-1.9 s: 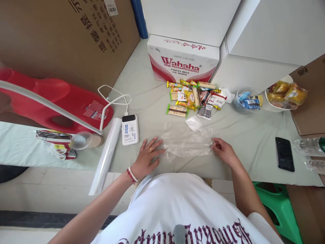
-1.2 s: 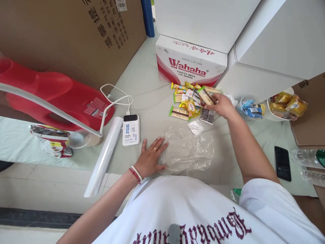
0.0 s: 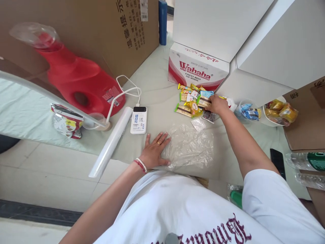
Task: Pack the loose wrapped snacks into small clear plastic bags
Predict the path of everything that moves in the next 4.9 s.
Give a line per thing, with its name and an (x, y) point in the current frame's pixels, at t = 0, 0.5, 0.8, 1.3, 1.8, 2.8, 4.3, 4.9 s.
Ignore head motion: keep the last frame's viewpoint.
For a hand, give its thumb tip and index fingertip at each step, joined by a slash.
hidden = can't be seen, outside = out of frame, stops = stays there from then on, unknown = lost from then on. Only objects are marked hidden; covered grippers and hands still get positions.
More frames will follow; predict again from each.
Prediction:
clear plastic bag: (190, 149) (190, 149) (190, 149) (186, 148) (186, 141) (186, 140) (189, 148) (186, 134)
green-edged wafer snack packs: (205, 102) (194, 121) (184, 144) (186, 145) (186, 145) (186, 143) (190, 148) (186, 134)
left hand: (169, 160)/(170, 139) (169, 161)/(169, 138) (167, 158)/(168, 141) (162, 163)/(166, 156) (162, 139)/(163, 135) (178, 134)/(176, 122) (184, 144)/(180, 137) (186, 156)/(188, 139)
right hand: (205, 108)/(209, 100) (196, 131)/(198, 124) (188, 152)/(187, 140) (201, 164)/(196, 164) (209, 135)/(209, 132) (187, 135)/(184, 135) (202, 151)/(202, 151) (188, 144)/(186, 137)

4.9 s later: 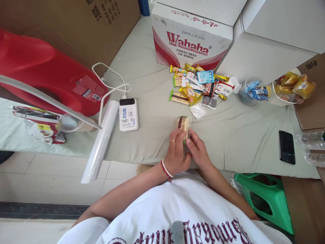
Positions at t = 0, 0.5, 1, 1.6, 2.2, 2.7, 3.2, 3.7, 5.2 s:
clear plastic bag: (183, 127) (270, 103) (264, 88) (268, 87) stops
green-edged wafer snack packs: (183, 127) (270, 102) (264, 88) (268, 87) stops
clear plastic bag: (198, 111) (198, 111) (198, 111) (202, 116) (187, 130) (185, 133) (180, 147) (188, 147) (194, 146)
left hand: (187, 150)/(187, 132) (159, 149)/(155, 134) (153, 150)/(152, 143) (157, 150)/(159, 146) (180, 133)/(178, 136) (178, 139)/(176, 142) (185, 142)/(183, 128) (172, 140)/(171, 134) (176, 145)/(179, 146)
right hand: (188, 137)/(186, 128) (269, 107)/(276, 100) (274, 74)/(270, 80) (201, 118)/(201, 119) (203, 133)/(203, 132) (193, 132)/(194, 126) (186, 141)/(184, 144) (209, 134)/(208, 136) (206, 129)/(206, 133)

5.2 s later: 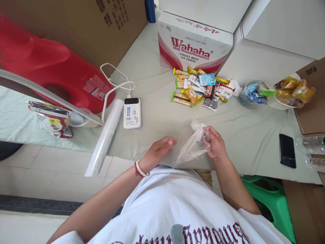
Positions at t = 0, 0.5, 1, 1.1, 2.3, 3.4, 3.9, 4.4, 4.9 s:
clear plastic bag: (193, 144) (192, 141) (187, 145) (187, 145) (193, 136) (190, 138) stops
white snack packets: (194, 83) (194, 83) (194, 83) (194, 83) (194, 83) (194, 83) (190, 81) (191, 81) (180, 131)
light blue snack packet: (207, 79) (207, 79) (207, 79) (207, 79) (207, 79) (208, 89) (212, 95) (215, 101) (218, 107)
left hand: (176, 143)/(179, 144) (187, 132)/(180, 132) (168, 137)/(161, 131) (167, 136)/(161, 131) (179, 143)/(178, 126) (172, 151)/(169, 127) stops
right hand: (205, 129)/(206, 133) (212, 132)/(208, 135) stops

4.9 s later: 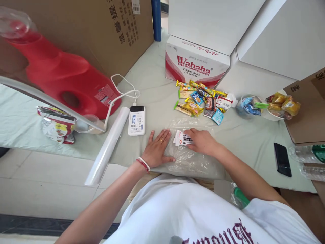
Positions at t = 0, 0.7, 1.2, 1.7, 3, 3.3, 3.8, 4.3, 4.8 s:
clear plastic bag: (192, 146) (192, 146) (188, 142) (190, 136) (192, 142) (191, 142) (191, 141) (186, 137) (183, 138)
white snack packets: (184, 138) (186, 142) (191, 142) (191, 142) (189, 141) (189, 141) (193, 140) (190, 135) (186, 136)
left hand: (175, 157)/(172, 133) (174, 157)/(172, 133) (165, 161)/(166, 159) (177, 145)/(175, 132) (169, 137)/(173, 138) (174, 131)/(170, 128) (189, 140)/(192, 137) (190, 142)/(192, 140) (184, 136)/(180, 133)
right hand: (188, 145)/(185, 134) (189, 148)/(186, 140) (205, 170)/(200, 169) (205, 135)/(205, 139) (191, 149)/(184, 146) (190, 149)/(183, 146) (200, 146)/(197, 142) (199, 137)/(197, 139) (190, 136)/(188, 139)

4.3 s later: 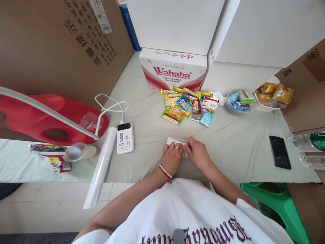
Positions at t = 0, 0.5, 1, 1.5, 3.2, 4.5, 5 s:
clear plastic bag: (178, 145) (174, 147) (197, 153) (254, 90) (239, 98) (240, 100) (240, 100)
white snack packets: (178, 145) (174, 146) (197, 153) (254, 90) (239, 98) (240, 100) (240, 100)
left hand: (180, 151)/(182, 148) (173, 145)/(170, 143) (195, 173)/(203, 162) (177, 165)/(182, 154) (154, 168)/(159, 163) (153, 168)/(159, 162) (156, 163)/(159, 160)
right hand: (187, 145)/(186, 147) (179, 145)/(178, 148) (206, 149)/(201, 150) (263, 91)/(260, 86) (238, 97)/(245, 95) (220, 99)/(218, 99) (222, 115)/(220, 119)

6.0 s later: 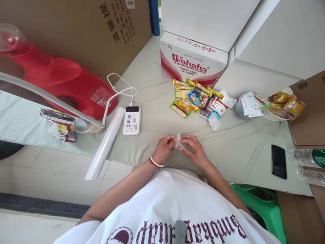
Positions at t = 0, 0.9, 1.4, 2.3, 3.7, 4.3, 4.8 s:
clear plastic bag: (178, 142) (178, 149) (177, 155) (183, 153) (187, 157) (179, 150) (190, 149)
left hand: (179, 138)/(177, 142) (162, 144)/(161, 148) (163, 133)/(163, 126) (171, 150)/(174, 144) (193, 142)/(188, 143) (156, 129)/(150, 131) (173, 150)/(180, 147)
right hand: (181, 150)/(183, 144) (193, 146)/(193, 146) (197, 154)/(198, 155) (190, 142)/(188, 143) (196, 147)/(193, 145) (210, 140)/(211, 142) (206, 137)/(207, 139)

